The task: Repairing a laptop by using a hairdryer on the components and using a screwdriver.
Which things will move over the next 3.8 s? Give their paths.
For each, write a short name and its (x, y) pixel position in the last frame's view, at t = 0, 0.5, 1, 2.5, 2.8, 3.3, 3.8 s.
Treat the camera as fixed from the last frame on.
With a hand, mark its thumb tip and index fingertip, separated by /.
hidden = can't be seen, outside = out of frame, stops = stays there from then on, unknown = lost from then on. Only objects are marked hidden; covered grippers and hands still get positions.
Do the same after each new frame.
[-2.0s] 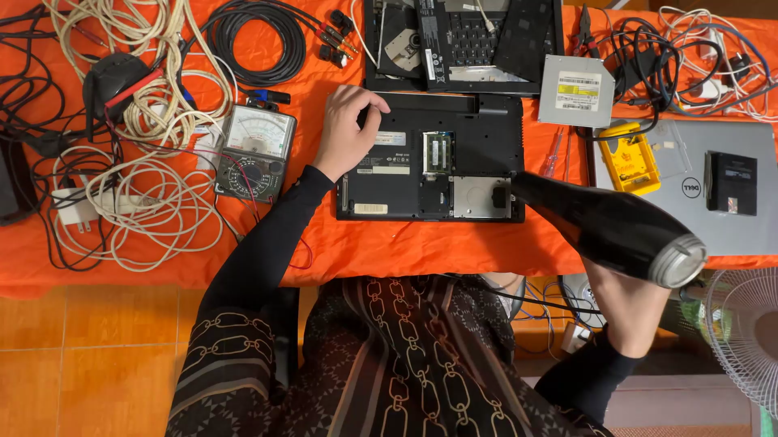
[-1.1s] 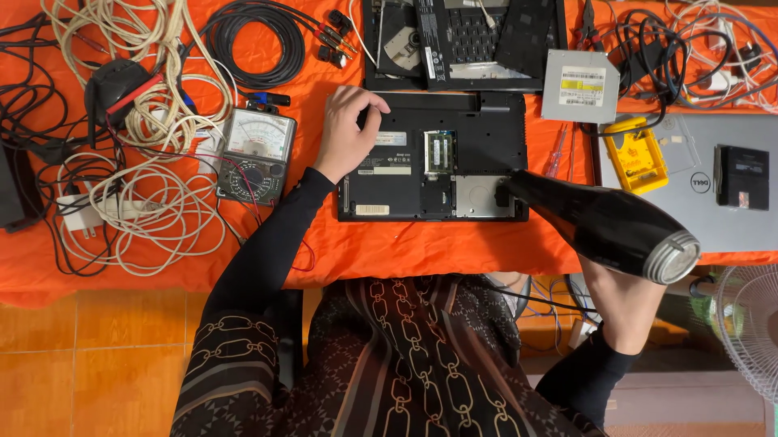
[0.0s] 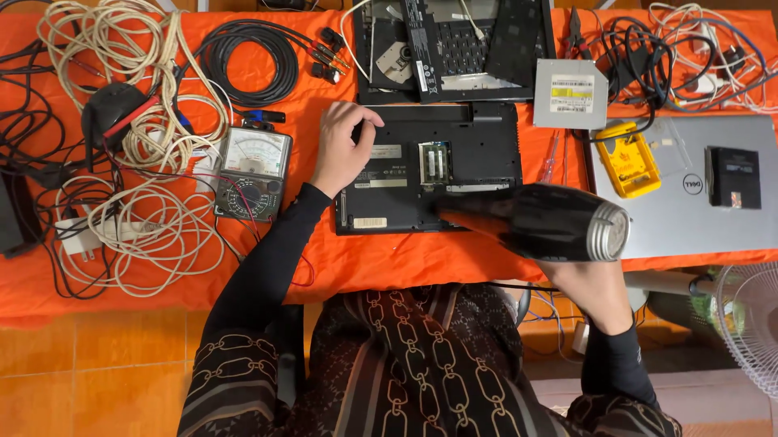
right hand: (528, 246)/(530, 221) (535, 241)/(538, 210) (551, 254)/(571, 215) (526, 239)/(528, 215) (532, 240)/(531, 217) (531, 250)/(537, 222) (528, 254)/(536, 225)

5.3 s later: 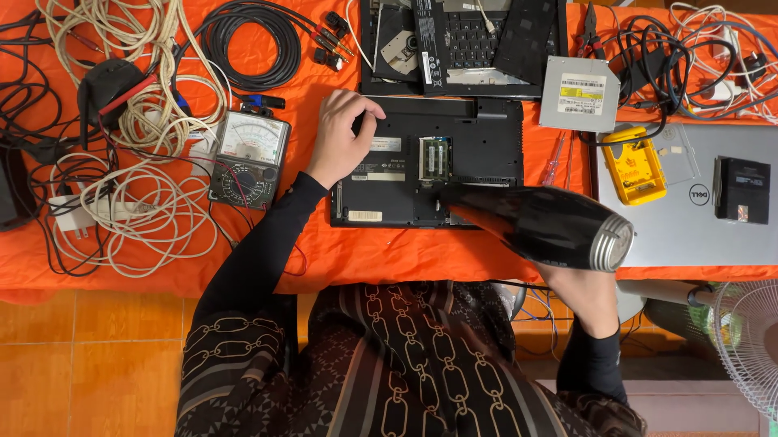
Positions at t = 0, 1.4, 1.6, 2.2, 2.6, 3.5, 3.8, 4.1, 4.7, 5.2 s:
black hair dryer: (545, 225) (534, 223) (533, 224) (531, 222) (529, 222) (532, 231) stops
right hand: (527, 248)/(535, 222) (519, 248)/(524, 225) (520, 248)/(521, 231) (517, 245)/(523, 223) (517, 246)/(523, 223) (521, 257)/(527, 234) (526, 257)/(528, 236) (522, 257)/(526, 235) (524, 255)/(528, 232) (522, 262)/(535, 231)

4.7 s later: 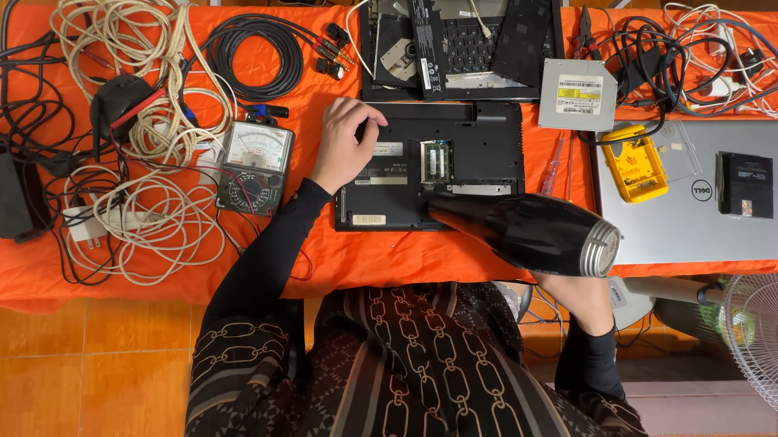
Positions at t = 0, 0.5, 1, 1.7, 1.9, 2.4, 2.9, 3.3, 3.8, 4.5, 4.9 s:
black hair dryer: (535, 232) (536, 236) (517, 179) (531, 173) (541, 184) (545, 206) (541, 212) (543, 220) (532, 228) (529, 232) (535, 236)
right hand: (527, 257)/(531, 234) (526, 264)/(537, 232) (502, 202)/(506, 175) (509, 196)/(518, 172) (513, 206)/(527, 178) (525, 230)/(535, 204) (524, 233)/(533, 207) (524, 242)/(533, 218) (519, 250)/(526, 227) (519, 256)/(525, 233) (526, 260)/(532, 236)

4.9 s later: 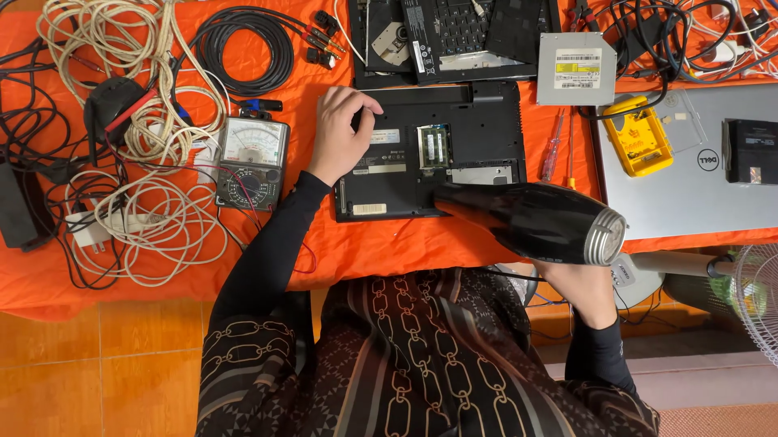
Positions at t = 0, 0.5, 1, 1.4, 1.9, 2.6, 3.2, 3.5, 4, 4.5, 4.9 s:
black hair dryer: (540, 221) (543, 220) (551, 224) (578, 217) (619, 221) (615, 211) (597, 202) (555, 188) (532, 156) (376, 11) outside
left hand: (369, 111)/(374, 115) (369, 110)/(374, 114) (370, 114)/(374, 119) (369, 112)/(375, 116) (368, 115)/(372, 118) (367, 118)/(371, 122) (367, 118)/(373, 121) (364, 113)/(368, 116) (318, 92)/(322, 88) (234, 79)/(212, 66) (246, 86)/(229, 74)
right hand: (531, 246)/(536, 222) (533, 248)/(536, 223) (537, 248)/(546, 220) (558, 246)/(567, 215) (590, 238)/(614, 214) (586, 234)/(610, 201) (568, 220)/(584, 196) (533, 212)/(545, 178) (516, 189)/(529, 159) (374, 26)/(390, 34) (245, 19)/(261, 31)

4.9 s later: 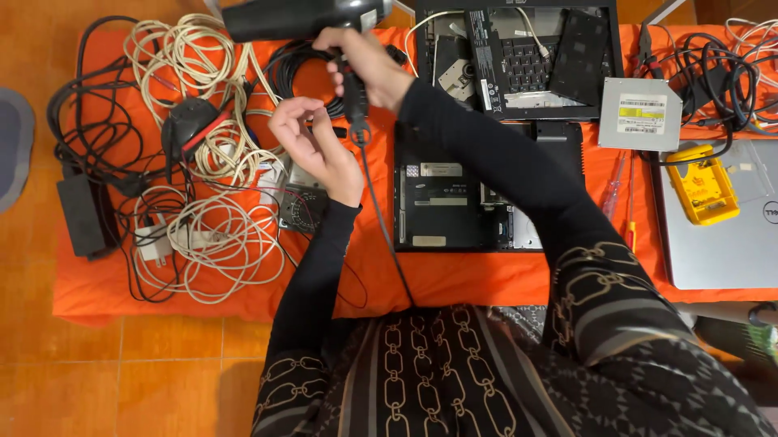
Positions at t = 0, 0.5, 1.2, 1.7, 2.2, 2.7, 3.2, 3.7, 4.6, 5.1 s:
black hair dryer: (319, 15) (313, 37) (323, 32) stops
left hand: (319, 113)/(306, 102) (329, 110)/(320, 99) (414, 108)/(420, 103) (455, 121)/(459, 115) (463, 133)/(462, 125) (456, 137)/(457, 131) (454, 138)/(456, 131) (456, 144)/(455, 132) (503, 210)/(501, 140) (510, 258)/(524, 222)
right hand: (317, 40)/(329, 52) (325, 68)/(334, 67) (568, 116)/(563, 109) (557, 114)/(546, 110) (556, 120)/(546, 113) (551, 124)/(538, 118) (550, 126)/(537, 118) (564, 116)/(550, 111) (568, 113)/(555, 111) (555, 128)/(546, 138)

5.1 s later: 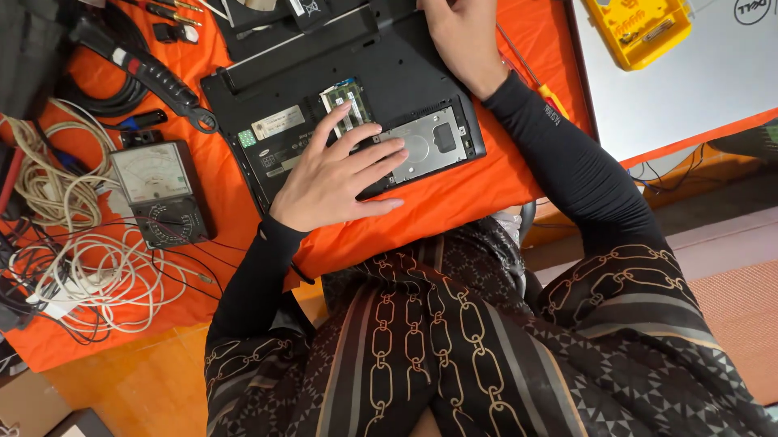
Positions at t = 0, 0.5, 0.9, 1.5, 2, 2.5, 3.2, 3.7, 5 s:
yellow-handled screwdriver: (535, 79) (535, 79) (535, 79) (561, 55) (559, 62) (562, 56) (561, 56) (749, 74) (764, 57)
left hand: (399, 199)/(404, 150) (395, 190)/(394, 144) (402, 195)/(401, 148) (397, 191)/(396, 147) (396, 193)/(395, 150) (395, 189)/(396, 148) (393, 186)/(393, 147) (392, 180)/(391, 141) (395, 175)/(395, 138)

